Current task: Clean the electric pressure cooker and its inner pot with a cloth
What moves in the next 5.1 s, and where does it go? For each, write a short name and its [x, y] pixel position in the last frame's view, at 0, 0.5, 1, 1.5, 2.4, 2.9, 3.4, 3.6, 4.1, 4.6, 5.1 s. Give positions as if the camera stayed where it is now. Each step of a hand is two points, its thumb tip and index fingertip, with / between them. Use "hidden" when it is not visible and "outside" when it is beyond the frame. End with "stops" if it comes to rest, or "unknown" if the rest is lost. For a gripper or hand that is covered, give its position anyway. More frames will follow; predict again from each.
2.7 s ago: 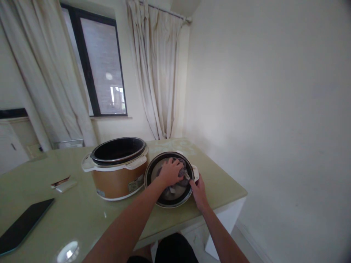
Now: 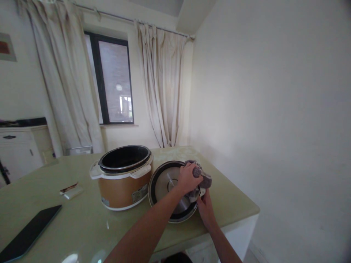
gray cleaning cloth: [197, 181] [183, 170] [166, 170] [160, 180] [169, 218] [175, 214] [178, 211] [181, 208] [191, 206] [191, 208] [171, 199]
left hand: [200, 176]/[198, 171] [185, 171]/[189, 163] [167, 164]/[170, 160] [164, 176]/[164, 175] [177, 205]/[173, 196] [184, 227]/[184, 206] [185, 222]/[191, 215] [189, 219]/[194, 207] [198, 195]/[196, 182] [200, 203]/[200, 190] [167, 189]/[175, 185]
right hand: [196, 191]/[200, 180] [195, 190]/[198, 181] [196, 190]/[198, 182] [196, 191]/[199, 184] [196, 189]/[199, 183] [204, 186]/[198, 182] [203, 186]/[198, 184] [203, 186]/[198, 182] [205, 187]/[198, 190] [206, 187]/[197, 188] [195, 190]/[196, 183]

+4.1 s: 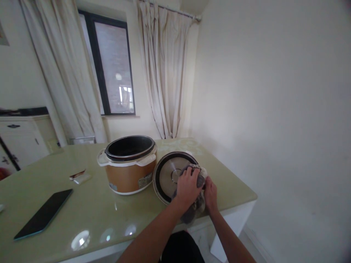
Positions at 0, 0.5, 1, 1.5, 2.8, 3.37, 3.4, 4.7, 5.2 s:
gray cleaning cloth: [193, 193] [193, 195] [174, 186] [180, 178] [177, 178] [170, 177] [170, 178] [174, 185] [180, 178]
left hand: [201, 183]/[199, 172] [202, 190]/[202, 179] [171, 177]/[178, 174] [179, 171]/[184, 163] [181, 183]/[188, 178] [173, 174]/[179, 168] [172, 175]/[178, 169] [175, 190]/[180, 184] [182, 176]/[185, 170]
right hand: [207, 177]/[199, 179] [208, 176]/[199, 177] [198, 179]/[198, 173] stops

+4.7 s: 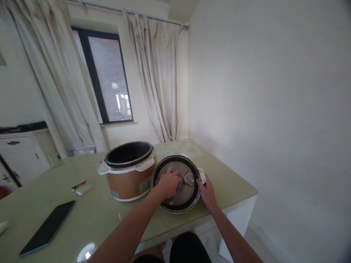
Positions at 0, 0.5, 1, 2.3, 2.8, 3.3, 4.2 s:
gray cleaning cloth: [174, 187] [180, 180] [176, 190] [179, 173] [173, 168] [172, 190] [170, 184]
left hand: [176, 192]/[181, 185] [182, 177]/[184, 171] [177, 192]/[181, 185] [183, 169]/[187, 168] [171, 166]/[176, 163] [173, 191]/[173, 182] [167, 185]/[175, 180]

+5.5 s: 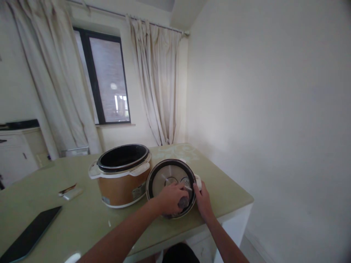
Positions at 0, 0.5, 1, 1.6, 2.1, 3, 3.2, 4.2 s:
gray cleaning cloth: [180, 199] [162, 182] [173, 191] [176, 201] [165, 179] [169, 189] [169, 181] [179, 175]
left hand: [182, 209]/[187, 200] [161, 177]/[167, 174] [176, 197]/[178, 186] [186, 207]/[185, 197] [166, 176]/[169, 170] [171, 188]/[174, 180] [170, 176]/[172, 170] [179, 166]/[177, 162]

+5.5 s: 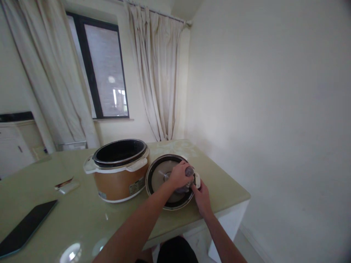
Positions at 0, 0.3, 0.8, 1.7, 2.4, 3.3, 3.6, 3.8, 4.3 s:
round pressure cooker lid: [171, 182] [168, 187] [168, 186] [170, 184] [169, 185] [169, 186] [168, 186] [169, 186] [168, 189]
gray cleaning cloth: [185, 179] [169, 200] [163, 181] [162, 181] [165, 194] [175, 194] [171, 193] [171, 191] [161, 192]
left hand: [191, 176]/[192, 170] [176, 196]/[177, 191] [167, 168]/[173, 162] [164, 170]/[169, 167] [169, 196]/[172, 188] [182, 188]/[179, 185] [175, 189]/[174, 183] [174, 187]/[172, 173] [143, 190]/[141, 183]
right hand: [192, 183]/[191, 177] [190, 184]/[189, 177] [190, 185]/[189, 176] [192, 184]/[191, 179] [191, 184]/[190, 179] [192, 183]/[190, 180] [192, 182]/[193, 176] [187, 183]/[191, 170] [157, 211]/[157, 183]

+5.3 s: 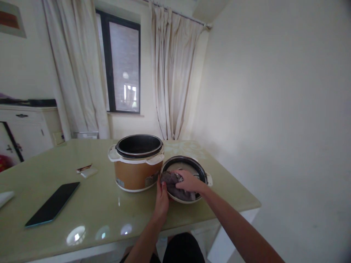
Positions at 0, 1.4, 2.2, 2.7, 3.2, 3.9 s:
round pressure cooker lid: [184, 178] [182, 179] [182, 157] [181, 149] [182, 147] [185, 146]
gray cleaning cloth: [177, 185] [176, 188] [186, 169] [199, 175] stops
left hand: [163, 181]/[161, 175] [172, 191]/[160, 178] unknown
right hand: [177, 186]/[169, 173] [174, 184]/[168, 175] [189, 166]/[187, 158] [204, 166]/[207, 165] [201, 167]/[204, 165] [202, 168]/[206, 168]

